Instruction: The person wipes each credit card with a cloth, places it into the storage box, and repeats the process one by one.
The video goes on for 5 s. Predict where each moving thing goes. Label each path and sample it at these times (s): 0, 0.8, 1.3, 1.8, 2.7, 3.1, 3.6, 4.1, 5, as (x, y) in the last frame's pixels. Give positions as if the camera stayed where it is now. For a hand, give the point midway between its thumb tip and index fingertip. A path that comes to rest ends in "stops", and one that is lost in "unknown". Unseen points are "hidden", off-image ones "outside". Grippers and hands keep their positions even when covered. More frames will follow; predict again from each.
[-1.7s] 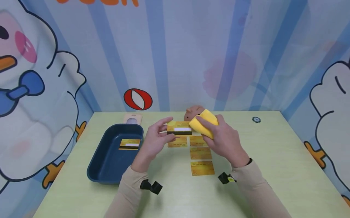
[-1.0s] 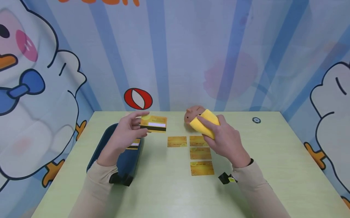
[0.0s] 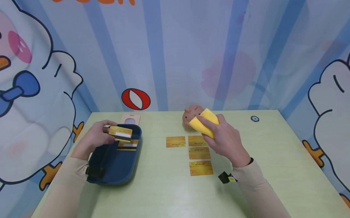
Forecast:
gold credit card: (120, 133) (128, 142) (128, 143) stops
left hand: (121, 130) (129, 136) (127, 136) (126, 137) (134, 127) (154, 122) (178, 129) (177, 135) (172, 138)

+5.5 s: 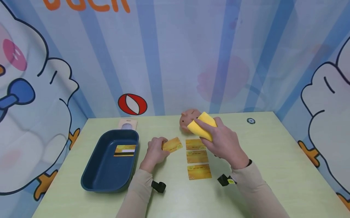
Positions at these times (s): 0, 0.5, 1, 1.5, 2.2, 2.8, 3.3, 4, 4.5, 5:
folded yellow cloth: (202, 126) (203, 126) (203, 126) (201, 126) (189, 133) (186, 135) (188, 133) (192, 130) (195, 129) (198, 127)
gold credit card: (172, 145) (171, 144) (169, 141) (175, 134) hidden hidden hidden (175, 131) stops
left hand: (169, 144) (167, 141) (166, 138) (171, 130) (185, 133) (185, 133) (183, 130) (177, 127) (174, 126) (171, 125)
right hand: (197, 128) (197, 128) (197, 128) (195, 129) (183, 136) (179, 137) (183, 135) (186, 133) (189, 132) (192, 130)

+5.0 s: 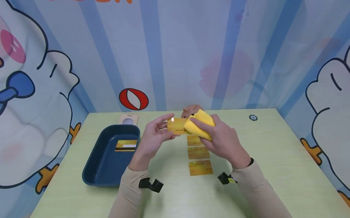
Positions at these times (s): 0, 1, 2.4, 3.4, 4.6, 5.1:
folded yellow cloth: (200, 124) (204, 122) (207, 120) (206, 121) (189, 131) (191, 130)
left hand: (173, 121) (172, 121) (174, 125) (176, 126) (185, 126) (184, 125)
right hand: (194, 127) (198, 125) (200, 123) (200, 123) (183, 133) (185, 132)

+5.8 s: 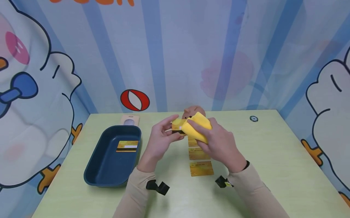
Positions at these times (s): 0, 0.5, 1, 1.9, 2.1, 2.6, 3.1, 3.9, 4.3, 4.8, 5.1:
folded yellow cloth: (197, 127) (200, 125) (203, 124) (205, 122) (206, 121) (211, 119) stops
gold credit card: (178, 126) (179, 126) (180, 125) (180, 125) (178, 124) (173, 125) (146, 129) (121, 142) (122, 154) (123, 159) (123, 160)
left hand: (179, 123) (177, 122) (175, 121) (174, 121) (172, 120) (167, 121) (142, 123) (120, 134) (122, 145) stops
right hand: (191, 129) (194, 128) (197, 126) (200, 124) (201, 123) stops

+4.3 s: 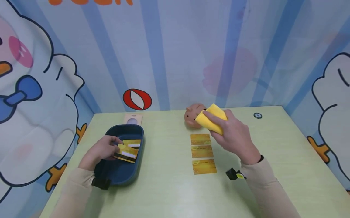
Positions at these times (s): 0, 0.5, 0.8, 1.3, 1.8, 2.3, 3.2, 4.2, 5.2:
gold credit card: (205, 167) (205, 167) (205, 167) (205, 167) (205, 167) (205, 167) (205, 167) (205, 169) (200, 143)
left hand: (125, 144) (126, 147) (125, 146) (125, 144) (136, 126) (174, 134) (198, 162) (197, 163) (194, 138)

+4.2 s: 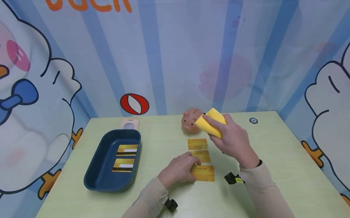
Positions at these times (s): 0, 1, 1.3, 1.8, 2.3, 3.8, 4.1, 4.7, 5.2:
folded yellow cloth: (211, 123) (208, 124) (200, 129) (191, 135) (189, 136) (195, 131) (196, 130) (200, 128) (203, 126)
gold credit card: (202, 173) (197, 147) (192, 142) hidden hidden (178, 133) (178, 131) stops
left hand: (195, 168) (191, 142) (187, 136) (186, 132) (186, 131) (178, 127) (175, 126) (172, 125) (171, 124)
right hand: (205, 124) (202, 126) (195, 131) (186, 137) (182, 139) (190, 133) (191, 133) (195, 131) (197, 129)

